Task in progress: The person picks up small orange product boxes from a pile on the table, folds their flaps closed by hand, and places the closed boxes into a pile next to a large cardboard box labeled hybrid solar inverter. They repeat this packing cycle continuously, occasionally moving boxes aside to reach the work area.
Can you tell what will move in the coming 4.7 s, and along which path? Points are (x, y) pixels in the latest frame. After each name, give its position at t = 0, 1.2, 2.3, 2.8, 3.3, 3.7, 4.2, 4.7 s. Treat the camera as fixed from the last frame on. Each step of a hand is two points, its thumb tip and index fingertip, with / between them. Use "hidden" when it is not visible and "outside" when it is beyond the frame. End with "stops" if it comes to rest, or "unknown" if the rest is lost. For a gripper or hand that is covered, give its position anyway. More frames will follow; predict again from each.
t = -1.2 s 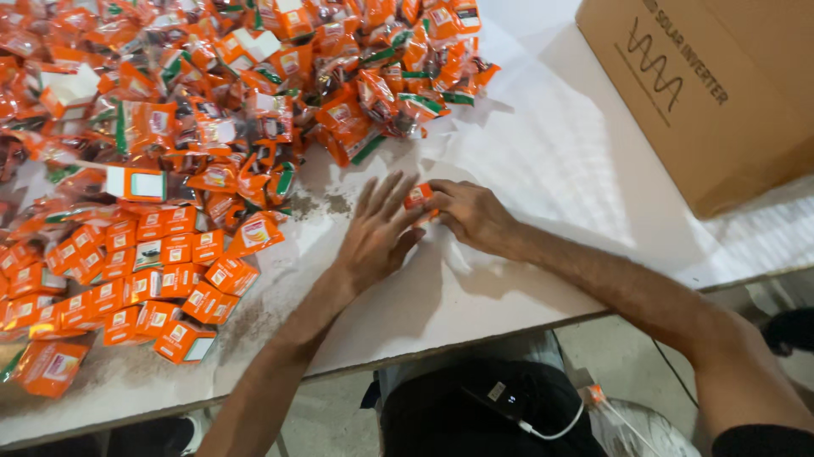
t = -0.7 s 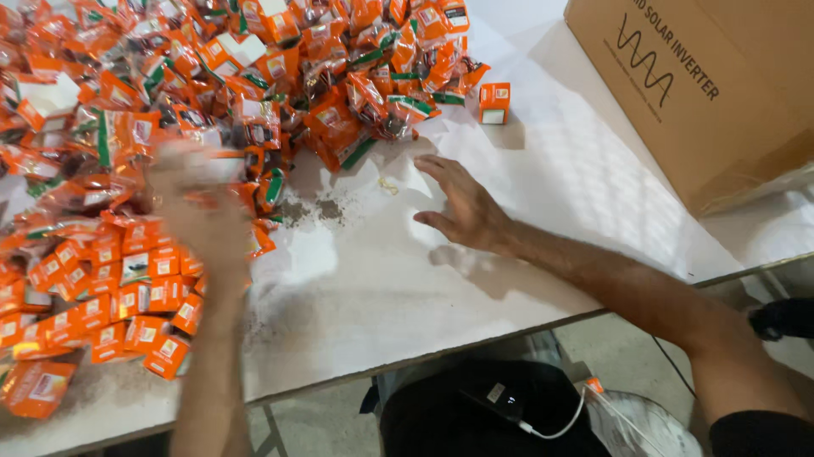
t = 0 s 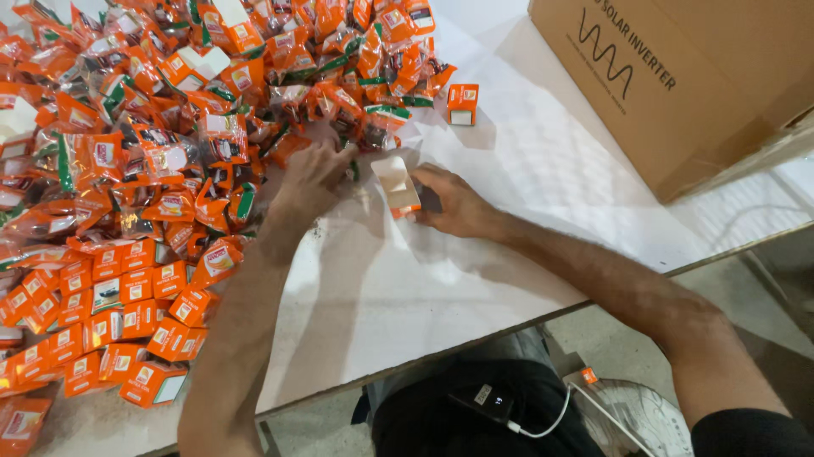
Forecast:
small orange product box: (463, 104) (463, 104) (463, 104) (463, 104) (463, 104) (476, 93) (500, 76) (500, 76)
small orange product box: (398, 190) (394, 198) (409, 204) (409, 206) (409, 203) (500, 56) (517, 22) (517, 22)
small orange product box: (193, 67) (193, 67) (193, 67) (193, 67) (193, 67) (193, 67) (199, 59) (401, 173)
orange and green plastic packet: (328, 143) (397, 200) hidden hidden hidden hidden hidden hidden
left hand: (345, 171)/(351, 149) (387, 189)/(391, 177) (399, 216)/(398, 195) (399, 211)/(396, 199) (399, 222)/(401, 215) (328, 181)/(315, 154) (201, 71)/(193, 55) (365, 192)/(373, 163)
right hand: (410, 218)/(404, 179) (404, 226)/(404, 177) (404, 225)/(415, 186) (405, 225)/(416, 188) (407, 226)/(409, 180) (458, 129)/(473, 70) (411, 176)/(405, 125) (406, 205)/(405, 153)

